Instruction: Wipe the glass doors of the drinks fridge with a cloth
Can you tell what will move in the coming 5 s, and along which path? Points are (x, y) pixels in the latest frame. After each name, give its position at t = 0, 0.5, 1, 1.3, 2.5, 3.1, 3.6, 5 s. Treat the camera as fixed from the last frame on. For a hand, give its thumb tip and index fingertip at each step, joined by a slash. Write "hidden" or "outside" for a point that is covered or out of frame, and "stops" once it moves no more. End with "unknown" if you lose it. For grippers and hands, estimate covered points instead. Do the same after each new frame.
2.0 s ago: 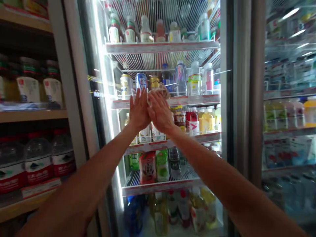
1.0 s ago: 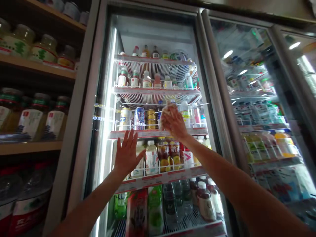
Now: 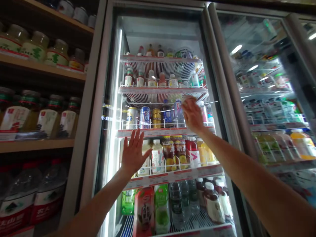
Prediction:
beige wiping cloth: (188, 103) (178, 108) (218, 109) (221, 133) (166, 156) (141, 158) (139, 159) (104, 167)
left hand: (151, 148)/(144, 131) (151, 148)/(143, 132) (150, 148)/(145, 134) (159, 159)/(154, 144) (150, 192)/(153, 177) (126, 227)/(127, 204) (151, 162)/(149, 153) (128, 175)/(131, 162)
right hand: (185, 112)/(182, 105) (176, 117)/(170, 108) (213, 120)/(209, 113) (217, 144)/(213, 135) (171, 168)/(161, 160) (141, 173)/(131, 163) (166, 176)/(161, 161) (175, 170)/(168, 161)

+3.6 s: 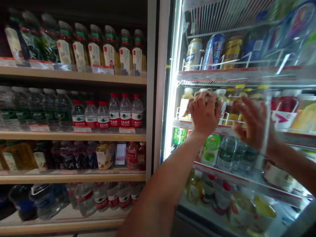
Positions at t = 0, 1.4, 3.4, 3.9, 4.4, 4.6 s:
beige wiping cloth: (202, 101) (170, 102) hidden hidden outside (307, 120)
left hand: (219, 105)/(216, 97) (188, 114)/(193, 103) (208, 138)/(191, 115) (206, 136)/(191, 116) (202, 135)/(190, 117) (199, 134)/(190, 118)
right hand: (234, 123)/(240, 104) (248, 121)/(241, 109) unknown

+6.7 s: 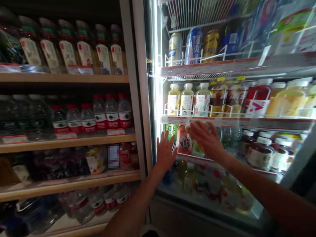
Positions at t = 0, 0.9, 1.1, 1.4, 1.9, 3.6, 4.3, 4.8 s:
beige wiping cloth: (192, 128) (187, 106) (171, 131) (169, 126) (199, 142) (219, 136) (234, 78) (186, 115)
left hand: (176, 147)/(175, 136) (164, 129)/(163, 117) (159, 131)/(159, 120) (165, 133)/(165, 123) (189, 130)/(183, 135) (207, 139)/(197, 127) (179, 122)/(178, 111) (173, 124)/(171, 112)
right hand: (196, 137)/(186, 128) (187, 120)/(180, 110) (175, 130)/(166, 124) (172, 130)/(164, 123) (206, 133)/(201, 131) (210, 142)/(213, 139) (222, 104)/(219, 90) (191, 125)/(182, 114)

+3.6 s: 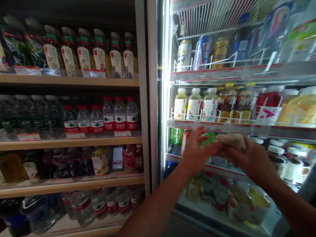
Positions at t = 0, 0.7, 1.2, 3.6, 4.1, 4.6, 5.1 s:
beige wiping cloth: (231, 142) (248, 84) (195, 120) (281, 15) (268, 13) (245, 15) (256, 21)
left hand: (219, 145)/(207, 132) (187, 126)/(187, 115) (181, 128)/(180, 115) (200, 49)/(190, 32) (292, 26)/(301, 1) (260, 15)/(269, 0) (246, 32)/(253, 17)
right hand: (221, 148)/(224, 145) (234, 110)/(231, 95) (199, 129)/(190, 118) (287, 25)/(289, 1) outside outside (314, 33)/outside

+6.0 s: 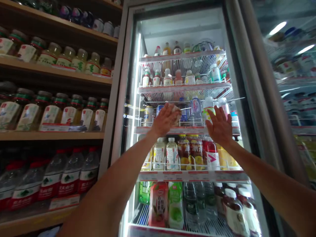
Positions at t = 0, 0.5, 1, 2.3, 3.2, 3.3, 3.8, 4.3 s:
beige wiping cloth: (174, 114) (143, 109) (146, 110) (166, 122) (196, 100) (231, 124) (241, 155) (196, 134)
left hand: (171, 117)/(174, 112) (152, 113)/(152, 106) (153, 115)/(153, 108) (165, 126)/(168, 119) (205, 112)/(206, 103) (226, 130)/(234, 122) (237, 161)/(249, 157) (197, 149)/(206, 141)
right hand: (207, 120)/(207, 110) (205, 121)/(208, 110) (205, 122)/(208, 112) (206, 124)/(208, 113) (241, 136)/(242, 120) (249, 140)/(250, 123) (259, 161)/(259, 143) (231, 163)/(230, 147)

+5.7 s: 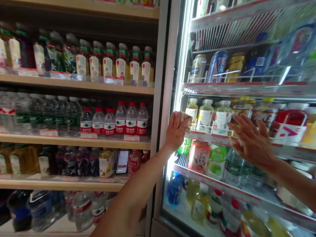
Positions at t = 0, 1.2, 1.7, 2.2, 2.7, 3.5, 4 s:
beige wiping cloth: (183, 119) (222, 149) (242, 134) (289, 138) (309, 143) (254, 154) (302, 170)
left hand: (184, 132)/(188, 124) (212, 147)/(232, 146) (233, 144)/(252, 133) (217, 152)/(212, 132) (219, 152)/(216, 135) (222, 161)/(215, 142) (221, 162)/(216, 145)
right hand: (231, 138)/(226, 124) (246, 152)/(240, 138) (254, 154)/(253, 137) (283, 149)/(286, 133) (285, 153)/(294, 137) (261, 167)/(271, 155) (289, 177)/(295, 163)

